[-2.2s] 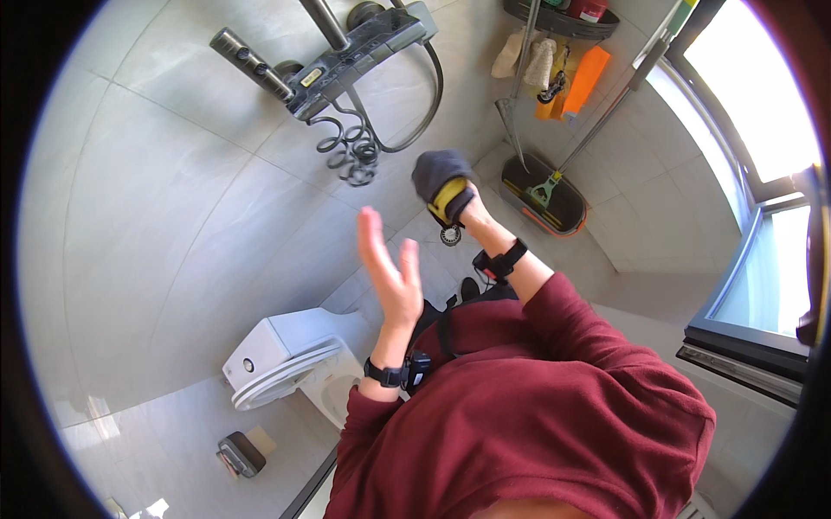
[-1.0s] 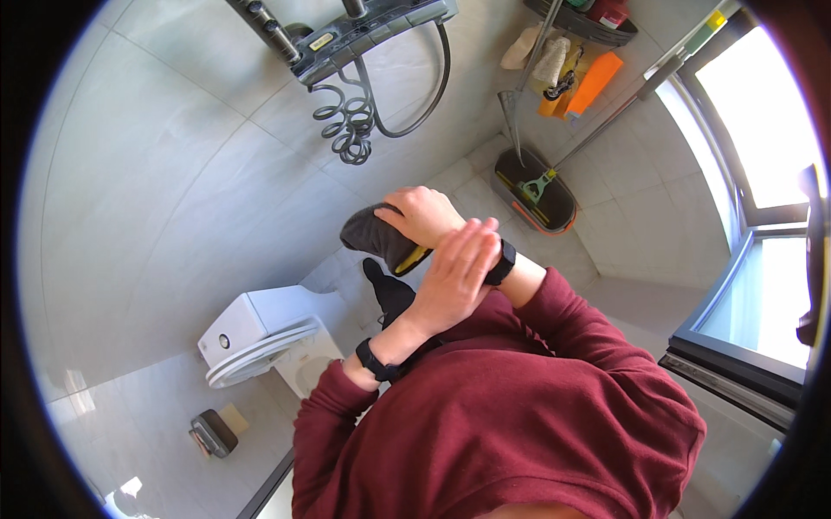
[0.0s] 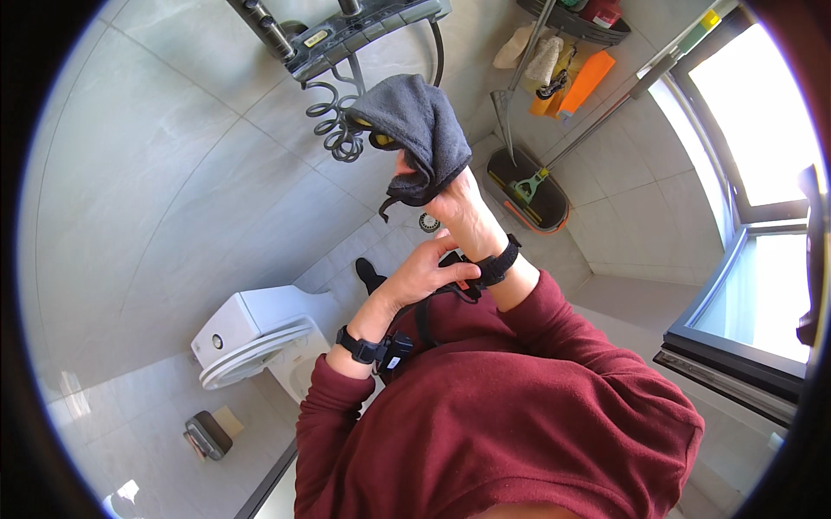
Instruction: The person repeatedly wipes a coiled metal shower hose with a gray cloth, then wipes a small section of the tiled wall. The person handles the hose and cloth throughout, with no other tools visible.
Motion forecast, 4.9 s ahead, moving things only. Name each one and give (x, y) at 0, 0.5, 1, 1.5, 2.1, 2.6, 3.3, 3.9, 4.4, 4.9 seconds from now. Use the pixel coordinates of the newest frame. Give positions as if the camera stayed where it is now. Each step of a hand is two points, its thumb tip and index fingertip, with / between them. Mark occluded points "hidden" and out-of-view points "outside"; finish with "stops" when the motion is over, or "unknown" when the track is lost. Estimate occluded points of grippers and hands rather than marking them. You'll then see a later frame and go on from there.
gray and yellow cloth: (415, 132) (367, 143) (487, 146) (479, 165) (380, 209) (452, 184) (378, 176) (397, 192) (398, 211) (383, 180)
coiled gray shower hose: (334, 123) (334, 123) (334, 123) (357, 123) (343, 130) (346, 151) (316, 145) (311, 170) (324, 149) (330, 143)
left hand: (479, 270)/(482, 253) (449, 253)/(442, 224) (339, 208)/(321, 196) (351, 150)/(355, 146) (351, 189)/(355, 179) (366, 194)/(353, 171) (368, 209)/(352, 193) (348, 211)/(341, 204) (369, 213)/(369, 197) (365, 218)/(359, 212)
right hand: (437, 119)/(419, 121) (387, 134)/(388, 128) (454, 164)/(462, 120) (491, 158)/(474, 138) (383, 209)/(370, 182) (448, 183)/(442, 162) (364, 184)/(355, 167) (365, 202)/(360, 182) (385, 200)/(378, 196) (350, 186)/(349, 174)

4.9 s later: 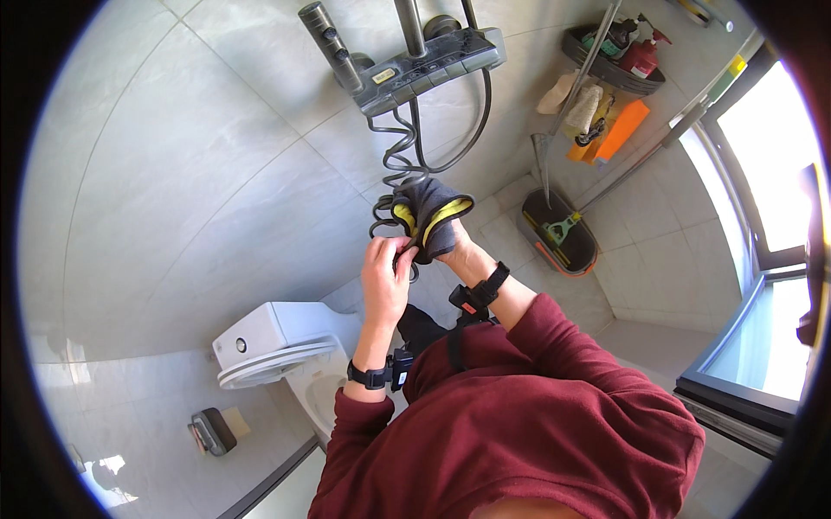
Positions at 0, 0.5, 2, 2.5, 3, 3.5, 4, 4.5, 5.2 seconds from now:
gray and yellow cloth: (430, 215) (441, 233) (458, 237) (454, 241) (453, 237) (446, 239) (452, 252) (520, 226) (530, 245)
coiled gray shower hose: (396, 180) (384, 189) (389, 199) (403, 196) (403, 186) (399, 203) (398, 200) (392, 151) (392, 151)
left hand: (411, 249)/(405, 243) (397, 247)/(395, 239) (379, 247)/(379, 240) (425, 277)/(421, 257) (410, 206)/(424, 213) (387, 190)/(398, 197) (374, 187)/(384, 191) (377, 216)/(379, 210) (352, 170)/(386, 166)
right hand: (398, 217)/(398, 206) (406, 242)/(409, 212) (431, 244)/(419, 216) (430, 240)/(428, 233) (435, 245)/(425, 225) (436, 238)/(422, 234) (450, 251)/(436, 243) (491, 236)/(497, 204) (491, 256)/(506, 231)

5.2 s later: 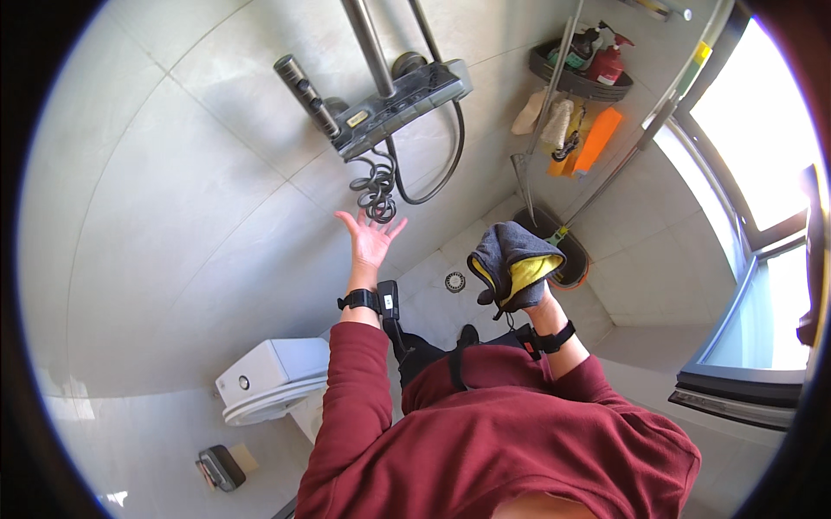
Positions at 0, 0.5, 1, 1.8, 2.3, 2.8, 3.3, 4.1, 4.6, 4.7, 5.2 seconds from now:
gray and yellow cloth: (513, 265) (510, 256) (431, 243) (452, 289) (438, 288) (440, 292) (439, 282) (450, 293) (449, 291) (446, 289) (461, 290)
coiled gray shower hose: (377, 189) (382, 223) (372, 244) (394, 256) (360, 251) (390, 227) (380, 215) (400, 210) (394, 204) (388, 202) (400, 205)
left hand: (338, 208)/(370, 202) (359, 233)/(374, 231) (359, 268)/(376, 272) (390, 296)/(408, 302) (312, 309)/(316, 297) (381, 276)/(394, 276) (351, 266)/(364, 255) (409, 261)/(406, 249) (410, 247)/(398, 232) (418, 232)/(408, 221) (410, 219)/(413, 224)
right hand: (476, 280)/(489, 254) (478, 250)/(488, 242) (411, 265)/(396, 237) (435, 260)/(424, 254) (426, 240)/(420, 246) (419, 239)/(412, 249) (413, 242)/(411, 238) (429, 250)/(434, 240) (431, 249)/(429, 243) (426, 254)/(425, 246) (438, 251)/(436, 242)

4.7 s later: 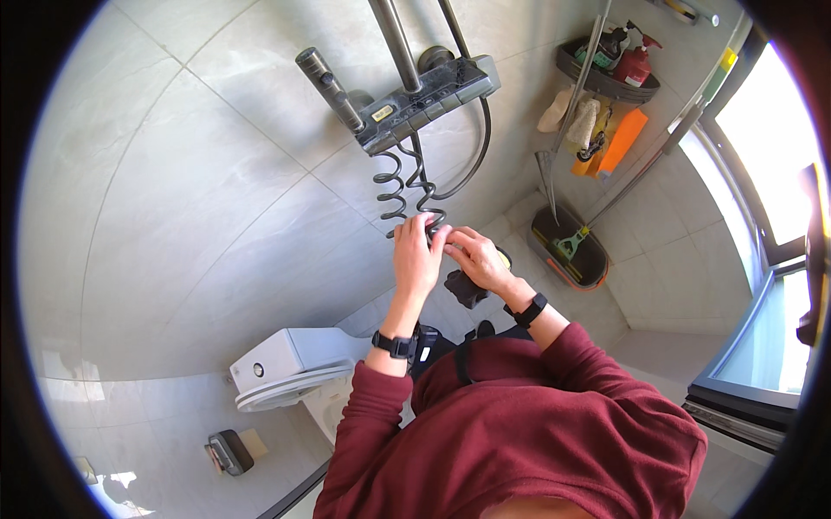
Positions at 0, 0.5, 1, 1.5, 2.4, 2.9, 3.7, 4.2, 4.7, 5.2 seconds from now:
gray and yellow cloth: (466, 287) (481, 290) (476, 288) (488, 252) (481, 281) (468, 283) (488, 283) (493, 280) (467, 299) (470, 266)
coiled gray shower hose: (412, 197) (422, 201) (418, 204) (420, 204) (407, 200) (410, 201) (393, 180) (411, 191) (415, 215) (426, 196)
left hand: (441, 229)/(431, 217) (433, 215)/(435, 220) (426, 220)/(431, 227) (417, 225)/(420, 224) (426, 235)/(426, 223) (425, 230)/(421, 223) (386, 232)/(360, 222) (428, 216)/(412, 196) (414, 240)/(414, 227) (430, 209)/(386, 179)
right hand: (448, 251)/(447, 242) (461, 249)/(459, 240) (463, 234)/(459, 230) (456, 220)/(460, 214) (468, 220)/(465, 212) (450, 239)/(448, 225) (478, 220)/(469, 229) (488, 221)/(479, 227) (440, 247)/(438, 231) (458, 209)/(465, 207)

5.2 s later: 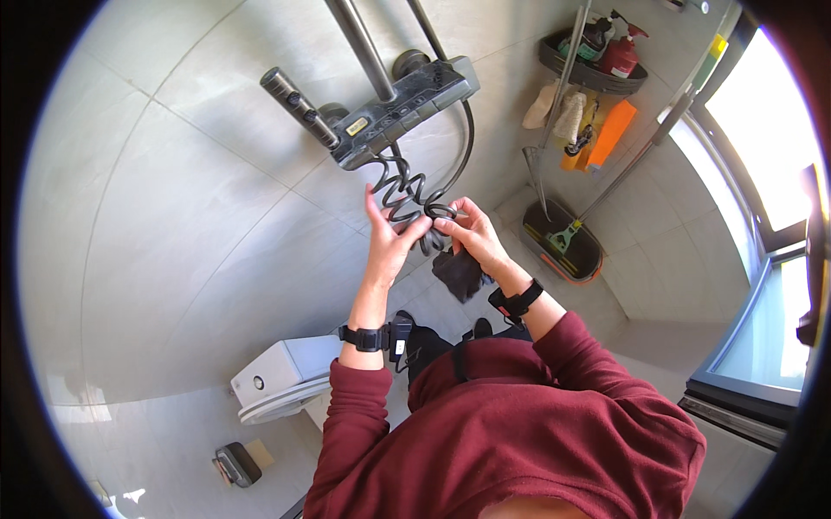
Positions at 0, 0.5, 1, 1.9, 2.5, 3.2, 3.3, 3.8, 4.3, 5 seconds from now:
gray and yellow cloth: (458, 272) (492, 230) (479, 281) (482, 292) (446, 276) (466, 275) (467, 274) (470, 280) (472, 281) (462, 280)
coiled gray shower hose: (410, 204) (393, 214) (372, 197) (393, 202) (380, 238) (397, 217) (400, 216) (396, 222) (397, 226) (399, 217)
left hand: (414, 218)/(370, 188) (296, 249)/(289, 234) (378, 262)/(368, 244) (402, 225)/(393, 222) (382, 273)/(380, 265) (418, 239)/(420, 227) (423, 245)/(426, 232) (421, 260)/(422, 246) (408, 253)/(406, 250) (443, 276)/(437, 268)
right hand: (444, 216)/(451, 213) (492, 178)/(497, 180) (464, 226)/(461, 223) (465, 234)/(463, 229) (408, 239)/(406, 234) (434, 226)/(435, 233) (434, 225)/(436, 232) (435, 234)/(440, 238) (437, 249)/(437, 229) (442, 215)/(439, 206)

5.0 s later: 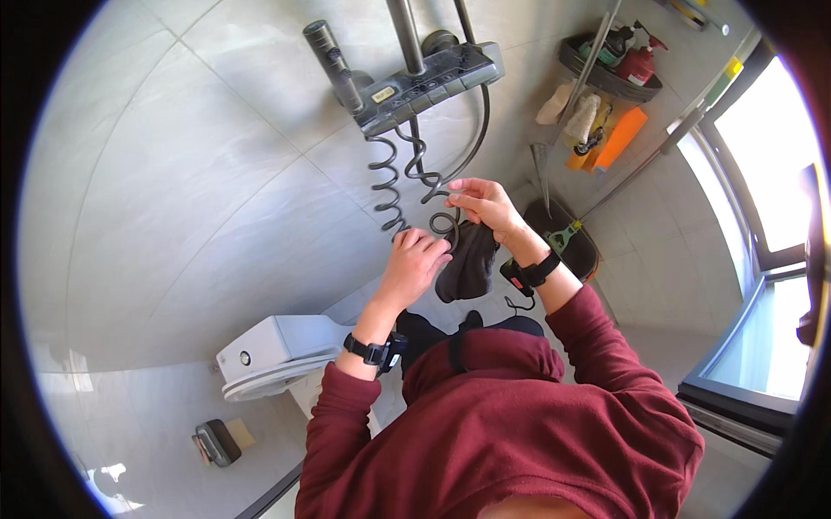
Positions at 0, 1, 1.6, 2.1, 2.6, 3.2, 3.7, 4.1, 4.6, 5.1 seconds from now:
gray and yellow cloth: (467, 263) (476, 264) (471, 285) (477, 274) (480, 268) (490, 278) (464, 250) (445, 263) (466, 253) (488, 238)
coiled gray shower hose: (413, 192) (410, 202) (407, 193) (420, 189) (393, 172) stops
left hand: (450, 257)/(445, 248) (411, 217)/(424, 215) (405, 229)/(395, 205) (421, 229)/(429, 218) (413, 246)/(416, 239) (453, 269)/(476, 271) (440, 262)/(440, 244) (480, 308)/(482, 286) (413, 257)/(421, 242) (471, 274)/(467, 240)
right hand: (454, 196)/(450, 187) (451, 211)/(449, 197) (438, 238)/(442, 227) (454, 230)/(449, 205) (480, 225)/(481, 205) (503, 205)/(500, 194) (501, 214)/(502, 203) (466, 241)/(441, 245) (481, 222)/(454, 224) (494, 208)/(477, 192)

